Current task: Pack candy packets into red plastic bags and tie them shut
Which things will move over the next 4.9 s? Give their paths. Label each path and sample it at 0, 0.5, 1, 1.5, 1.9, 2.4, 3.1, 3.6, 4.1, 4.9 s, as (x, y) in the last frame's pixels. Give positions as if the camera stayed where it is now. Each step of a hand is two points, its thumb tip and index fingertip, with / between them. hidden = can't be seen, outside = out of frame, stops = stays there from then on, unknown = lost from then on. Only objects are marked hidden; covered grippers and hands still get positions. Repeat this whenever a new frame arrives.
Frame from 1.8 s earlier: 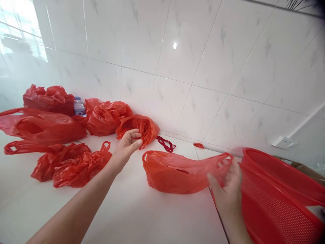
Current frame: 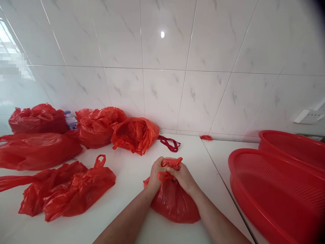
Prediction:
red plastic bag of candy: (174, 199) (178, 197) (178, 197) (180, 196) (178, 180) (179, 176) (118, 153) (91, 190) (53, 176) (94, 201)
left hand: (172, 167)/(167, 165) (172, 169)/(176, 167) (168, 166)/(168, 170) (174, 173)/(174, 174) (157, 161)/(158, 164) (167, 167)/(162, 153) (102, 153)/(105, 142) (93, 192)/(79, 177) (28, 172)/(36, 174) (65, 197)/(61, 185)
right hand: (167, 167)/(165, 164) (179, 161)/(176, 167) (177, 173)/(174, 161) (182, 171)/(177, 163) (198, 161)/(200, 158) (188, 163)/(187, 160) (184, 166)/(184, 164) (183, 168)/(182, 166) stops

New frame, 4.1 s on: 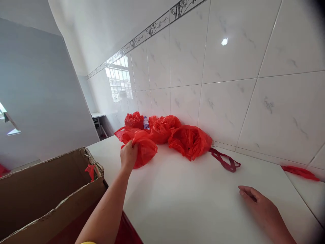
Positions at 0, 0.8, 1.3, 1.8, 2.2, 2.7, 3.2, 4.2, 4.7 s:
red plastic bag of candy: (142, 150) (158, 175) (156, 168) (153, 171) (158, 172) (141, 153) (63, 173) hidden hidden
left hand: (136, 144)/(137, 146) (147, 164)/(145, 156) (155, 172)/(152, 157) (151, 167)/(147, 155) (149, 169)/(151, 166) (128, 152)/(131, 150) (61, 168)/(49, 165) (196, 158)/(197, 147) (199, 163)/(204, 163)

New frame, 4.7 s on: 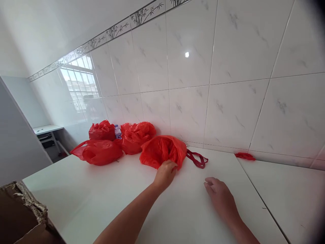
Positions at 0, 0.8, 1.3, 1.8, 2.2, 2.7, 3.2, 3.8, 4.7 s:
open red bag stuffed with spare bags: (164, 151) (157, 155) (156, 154) (156, 153) (156, 153) (156, 153) (157, 150) stops
thin red plastic bag with loop handles: hidden (171, 168) (186, 163) (210, 186) (211, 176) (255, 183) (229, 175) (216, 181) (221, 201)
crumpled red plastic bag: hidden hidden hidden hidden (197, 188) (160, 165) (159, 153) hidden hidden
left hand: (173, 168)/(178, 167) (163, 172)/(162, 163) (157, 161)/(154, 153) (194, 195)/(190, 172) (192, 184)/(192, 179) (155, 161)/(154, 157) (164, 160)/(161, 150) (199, 189)/(203, 185) (187, 188)/(184, 169)
right hand: (206, 183)/(205, 183) (166, 162)/(164, 158) (191, 159)/(189, 156) (227, 181)/(223, 180) (235, 185)/(231, 176) (249, 188)/(250, 196) (232, 190)/(232, 194) (223, 192)/(226, 191) (259, 189)/(261, 193)

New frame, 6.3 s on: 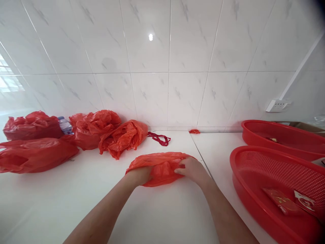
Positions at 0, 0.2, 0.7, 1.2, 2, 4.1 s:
thin red plastic bag with loop handles: (162, 169) (168, 176) (166, 176) (169, 171) stops
red perforated plastic basket: (279, 193) (279, 193) (279, 193) (279, 193) (324, 221) (258, 187)
handful of red candy packets: (287, 201) (287, 201) (287, 201) (287, 201) (287, 201) (269, 183)
left hand: (151, 174)/(152, 169) (162, 184)/(165, 178) (153, 177)/(152, 160) (151, 162)/(151, 156) (150, 161)/(150, 157) (148, 164)/(149, 158)
right hand: (177, 169)/(181, 172) (180, 154)/(180, 158) (173, 181)/(174, 160) (175, 160)/(173, 156) outside/(264, 236) (269, 187)/(255, 178)

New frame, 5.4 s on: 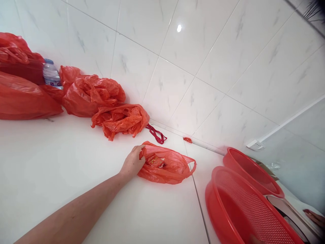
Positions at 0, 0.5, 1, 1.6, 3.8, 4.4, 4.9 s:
thin red plastic bag with loop handles: (165, 165) (165, 164) (166, 164) (163, 163) (151, 177) stops
handful of small wrapped candies: hidden hidden (234, 185) (163, 162) hidden hidden hidden
left hand: (142, 157)/(146, 146) (142, 157)/(145, 146) (142, 157)/(146, 146) (143, 155)/(146, 142) (153, 153)/(151, 156) (152, 155)/(154, 156) (152, 155)/(149, 160)

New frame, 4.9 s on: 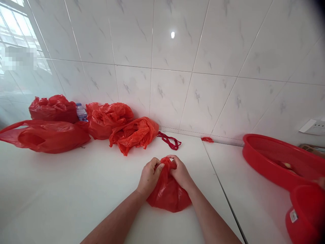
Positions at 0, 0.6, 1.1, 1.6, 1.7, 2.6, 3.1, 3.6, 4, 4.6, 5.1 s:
thin red plastic bag with loop handles: (168, 189) (171, 180) (182, 183) (155, 169) (135, 165) (64, 177) stops
empty red plastic bag: hidden hidden hidden hidden hidden (126, 134) (171, 163) (173, 160) (166, 164) (164, 160) (162, 175)
left hand: (162, 165)/(160, 170) (159, 165)/(158, 169) (179, 188)/(169, 159) (139, 169)/(143, 164) (117, 166)/(119, 161) (135, 141)/(135, 132) (161, 176)/(170, 177) (159, 170)/(157, 166) (166, 170)/(164, 161) (147, 155)/(147, 156) (149, 156)/(149, 159)
right hand: (169, 168)/(167, 158) (189, 159)/(186, 155) (183, 164)/(180, 164) unknown

